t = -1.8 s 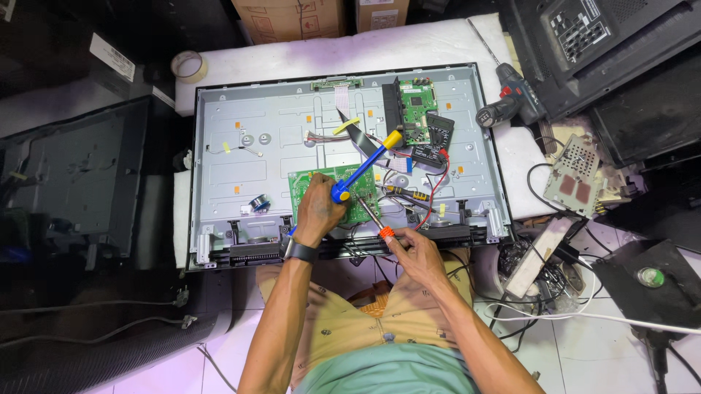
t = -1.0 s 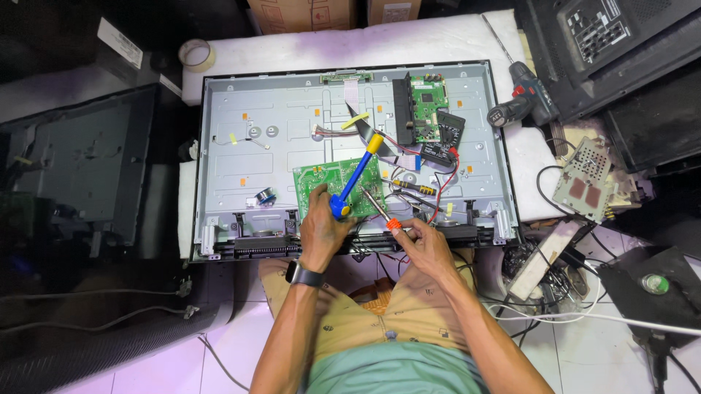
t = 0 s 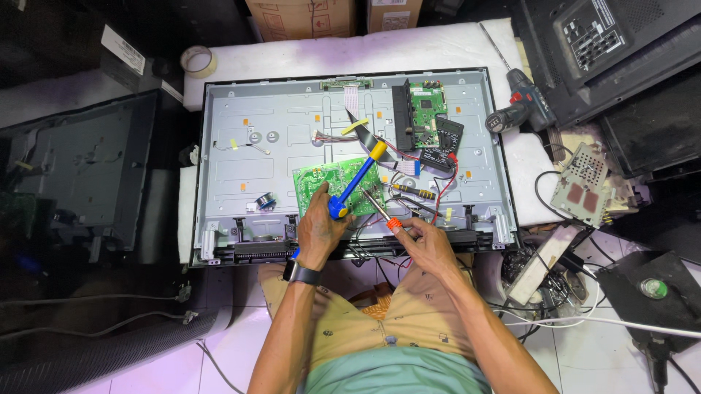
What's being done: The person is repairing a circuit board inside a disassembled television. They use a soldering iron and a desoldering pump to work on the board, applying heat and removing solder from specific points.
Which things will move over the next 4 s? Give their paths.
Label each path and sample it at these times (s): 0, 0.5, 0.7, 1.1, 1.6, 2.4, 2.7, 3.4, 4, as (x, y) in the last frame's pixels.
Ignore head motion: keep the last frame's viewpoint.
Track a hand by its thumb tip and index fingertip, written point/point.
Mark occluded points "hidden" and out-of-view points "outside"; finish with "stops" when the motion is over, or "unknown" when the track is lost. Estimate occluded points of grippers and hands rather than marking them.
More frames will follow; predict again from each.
blue and yellow desoldering pump: (338, 205) (337, 206) (337, 205) (329, 210) (315, 217) (315, 224) (228, 326) (252, 329) (292, 306)
left hand: (354, 218)/(336, 208) (354, 219)/(335, 209) (354, 219)/(336, 211) (350, 220)/(329, 212) (334, 225)/(313, 218) (337, 227)/(316, 224) (233, 325)/(239, 311) (270, 312)/(273, 319) (302, 319)/(294, 298)

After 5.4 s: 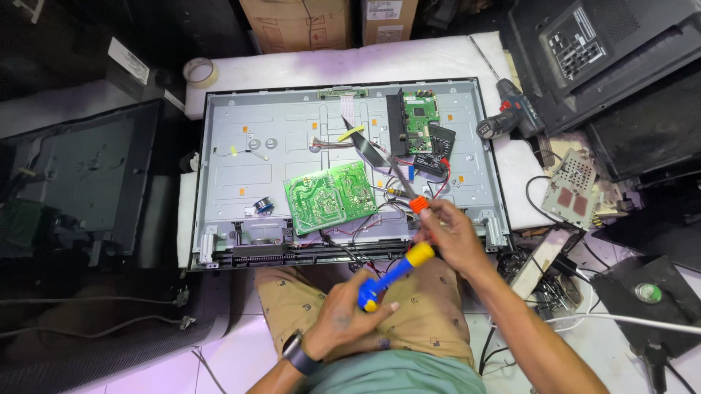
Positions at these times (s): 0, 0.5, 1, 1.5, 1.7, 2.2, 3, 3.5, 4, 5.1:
blue and yellow desoldering pump: (372, 291) (295, 187) (303, 192) stops
orange-handled soldering iron: (419, 206) (384, 230) (377, 232) (378, 232) (382, 228) (387, 223) (378, 233) stops
left hand: (395, 306)/(374, 290) (318, 188)/(294, 171) (327, 193)/(303, 176) (333, 193)/(311, 176) (335, 196)/(312, 177) stops
right hand: (424, 214)/(418, 213) (385, 235)/(387, 232) (379, 236)/(383, 237) (379, 238)/(382, 236) (384, 235)/(387, 231) (390, 229)/(392, 221) (380, 239)/(382, 236) (381, 237)/(385, 232) (378, 241)/(382, 235) (381, 237)/(386, 231)

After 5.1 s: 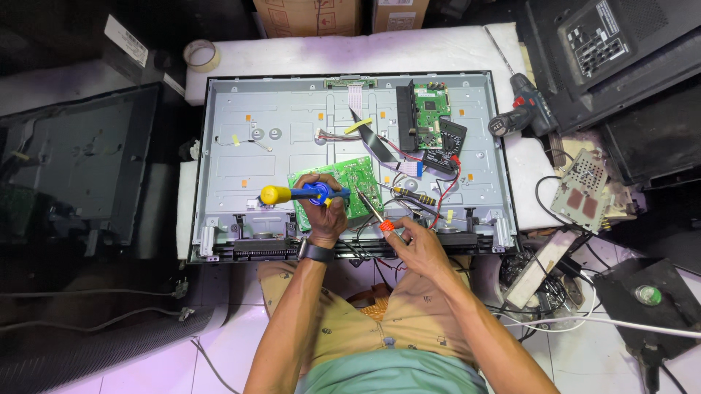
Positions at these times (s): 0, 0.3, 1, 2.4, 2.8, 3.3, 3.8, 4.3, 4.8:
blue and yellow desoldering pump: (313, 194) (314, 194) (311, 185) (275, 237) (338, 301) (359, 341) (373, 373) (373, 354) (335, 222)
orange-handled soldering iron: (388, 228) (386, 229) (386, 228) (424, 257) (428, 252) (428, 276) (424, 308) (410, 282) (400, 244)
left hand: (340, 197)/(316, 176) (342, 198)/(317, 176) (334, 190)/(313, 170) (300, 241)/(281, 226) (356, 304)/(341, 299) (350, 350)/(357, 334) (386, 363)/(397, 347) (396, 356)/(405, 332) (353, 231)/(339, 220)
right hand: (388, 235)/(393, 229) (388, 236)/(392, 230) (387, 237)/(391, 231) (425, 264)/(426, 260) (430, 265)/(430, 245) (438, 285)/(423, 275) (433, 318)/(412, 313) (415, 291)/(406, 296) (400, 251)/(398, 248)

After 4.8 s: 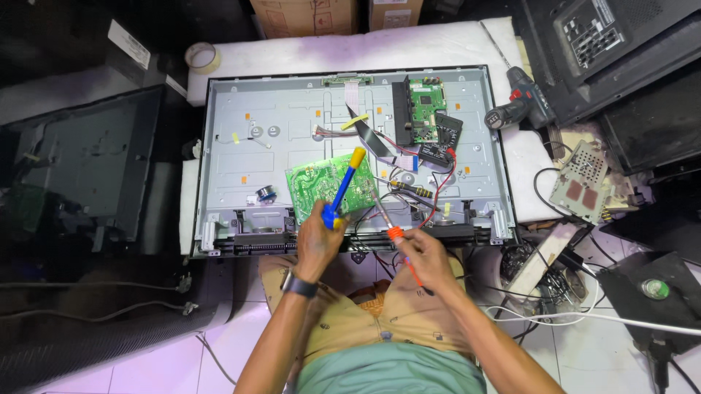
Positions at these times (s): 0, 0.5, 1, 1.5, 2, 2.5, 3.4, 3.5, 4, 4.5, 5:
blue and yellow desoldering pump: (331, 214) (327, 199) (325, 190) (324, 192) (329, 193) (328, 192) (332, 191) (332, 191) (317, 200) (310, 215) (295, 229)
orange-handled soldering iron: (395, 235) (379, 240) stops
left hand: (349, 223)/(335, 213) (340, 201)/(328, 195) (341, 200)/(328, 190) (339, 200)/(326, 191) (343, 201)/(332, 191) (343, 199)/(331, 190) (345, 199)/(334, 188) (345, 199)/(334, 188) (338, 210)/(325, 197) (333, 226)/(319, 212) (306, 237)/(298, 226)
right hand: (395, 242)/(394, 240) (375, 246)/(376, 248) (378, 247)/(380, 250) (377, 247)/(379, 252) (374, 248)/(375, 252) stops

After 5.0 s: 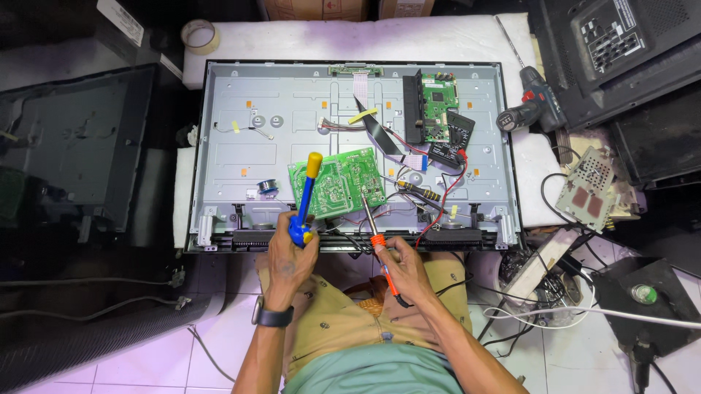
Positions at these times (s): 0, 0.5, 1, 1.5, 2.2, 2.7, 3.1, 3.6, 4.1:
blue and yellow desoldering pump: (299, 228) (354, 314) (366, 335) (350, 286) (312, 179) stops
orange-handled soldering iron: (379, 242) (419, 237) (406, 263) (422, 238) (379, 241) stops
left hand: (310, 236)/(302, 224) (348, 324)/(350, 308) (393, 329)/(398, 317) (366, 294)/(350, 283) (341, 184)/(319, 163) (349, 187)/(330, 165) stops
right hand: (378, 250)/(377, 251) (423, 249)/(417, 236) (410, 274)/(399, 267) (424, 245)/(419, 247) (380, 249)/(378, 252) stops

